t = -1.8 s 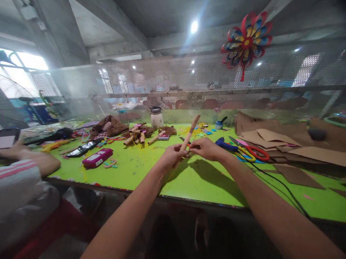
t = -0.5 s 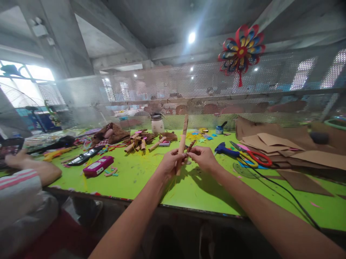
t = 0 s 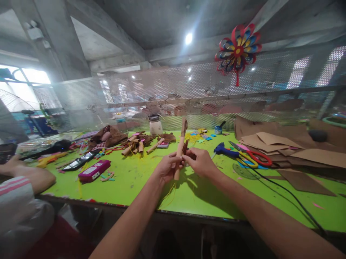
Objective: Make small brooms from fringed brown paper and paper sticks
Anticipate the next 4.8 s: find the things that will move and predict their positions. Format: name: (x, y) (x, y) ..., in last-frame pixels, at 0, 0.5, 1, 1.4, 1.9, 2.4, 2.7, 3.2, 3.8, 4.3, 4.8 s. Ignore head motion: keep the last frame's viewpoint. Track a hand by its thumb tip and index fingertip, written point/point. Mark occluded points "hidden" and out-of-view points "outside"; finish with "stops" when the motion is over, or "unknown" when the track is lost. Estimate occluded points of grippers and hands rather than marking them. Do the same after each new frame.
small brown paper broom with yellow string: (181, 149) (182, 147) (185, 147) (187, 147) (187, 148) (188, 148) (188, 149) (188, 149) (189, 150) (189, 151) (191, 152)
left hand: (184, 161)/(186, 155) (187, 159)/(187, 153) (188, 157)/(190, 155) (189, 158)/(191, 156) (189, 158)/(191, 158) (188, 159)/(191, 158) (188, 157)/(191, 158) (188, 155)/(192, 159) (188, 155)/(191, 162) stops
right hand: (184, 157)/(187, 160) (188, 154)/(188, 158) (189, 147)/(190, 148) (189, 149)/(190, 151) (188, 150)/(190, 151) (188, 151)/(190, 152) (188, 152)/(190, 153) (188, 152)/(190, 154) (188, 154)/(190, 155) (194, 141)/(194, 143) (195, 141)/(196, 145)

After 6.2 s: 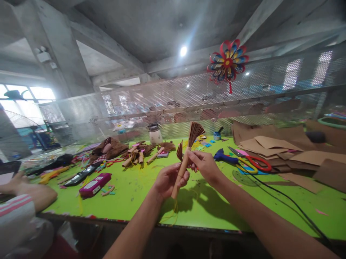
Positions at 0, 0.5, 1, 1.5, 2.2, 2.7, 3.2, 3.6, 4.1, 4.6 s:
small brown paper broom with yellow string: (184, 163) (185, 164) (185, 166) (186, 166) (187, 168) (189, 167) (188, 163) (186, 158) (153, 159) (171, 168)
left hand: (181, 165)/(189, 168) (181, 166)/(190, 169) (182, 165)/(191, 168) (184, 166)/(192, 169) (185, 166)/(193, 169) (185, 164)/(190, 164) (196, 172)/(194, 169) (191, 169)/(190, 168) (159, 169)/(154, 170) (172, 173)/(170, 175)
right hand: (188, 153)/(189, 162) (188, 154)/(188, 162) (188, 154)/(189, 162) (187, 155)/(190, 163) (188, 155)/(191, 162) (189, 154)/(194, 163) (190, 154)/(193, 161) (191, 151)/(193, 161) (190, 154)/(196, 164) (196, 149)/(195, 156)

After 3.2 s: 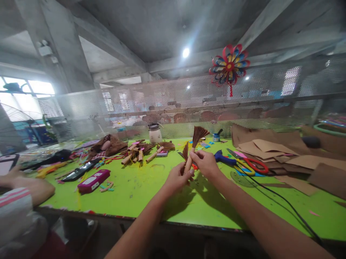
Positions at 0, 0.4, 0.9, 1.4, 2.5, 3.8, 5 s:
small brown paper broom with yellow string: (189, 161) (187, 156) (154, 156) (170, 166) (170, 170) stops
left hand: (195, 171)/(194, 168) (191, 168)/(189, 167) (160, 166)/(154, 167) (172, 171)/(170, 174) (172, 160)/(167, 160) (178, 149)/(180, 151) (227, 167)/(228, 181)
right hand: (190, 153)/(193, 160) (192, 150)/(193, 160) (191, 153)/(196, 163) (197, 148)/(195, 155) (198, 149)/(197, 156) (211, 132)/(209, 136) (213, 132)/(210, 133)

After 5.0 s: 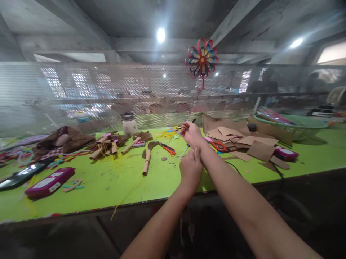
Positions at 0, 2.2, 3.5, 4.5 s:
left hand: (197, 150)/(198, 161) (195, 197)/(199, 203) (170, 141)/(169, 149) (195, 169)/(192, 172)
right hand: (187, 122)/(184, 123) (173, 147)/(176, 153) unknown

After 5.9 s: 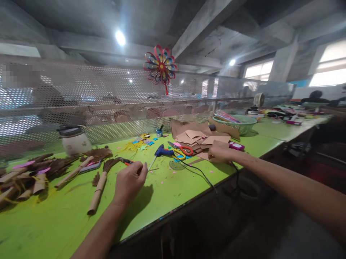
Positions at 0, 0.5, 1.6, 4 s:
left hand: (146, 166)/(141, 177) (151, 170)/(145, 179) (157, 182)/(150, 191) (160, 191)/(157, 195)
right hand: (212, 159)/(215, 161) (217, 149)/(217, 151) unknown

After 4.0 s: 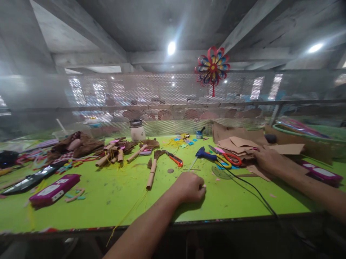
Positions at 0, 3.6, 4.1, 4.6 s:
right hand: (257, 156)/(252, 154) (261, 158)/(259, 161) (262, 158)/(260, 161) (259, 155)/(257, 156)

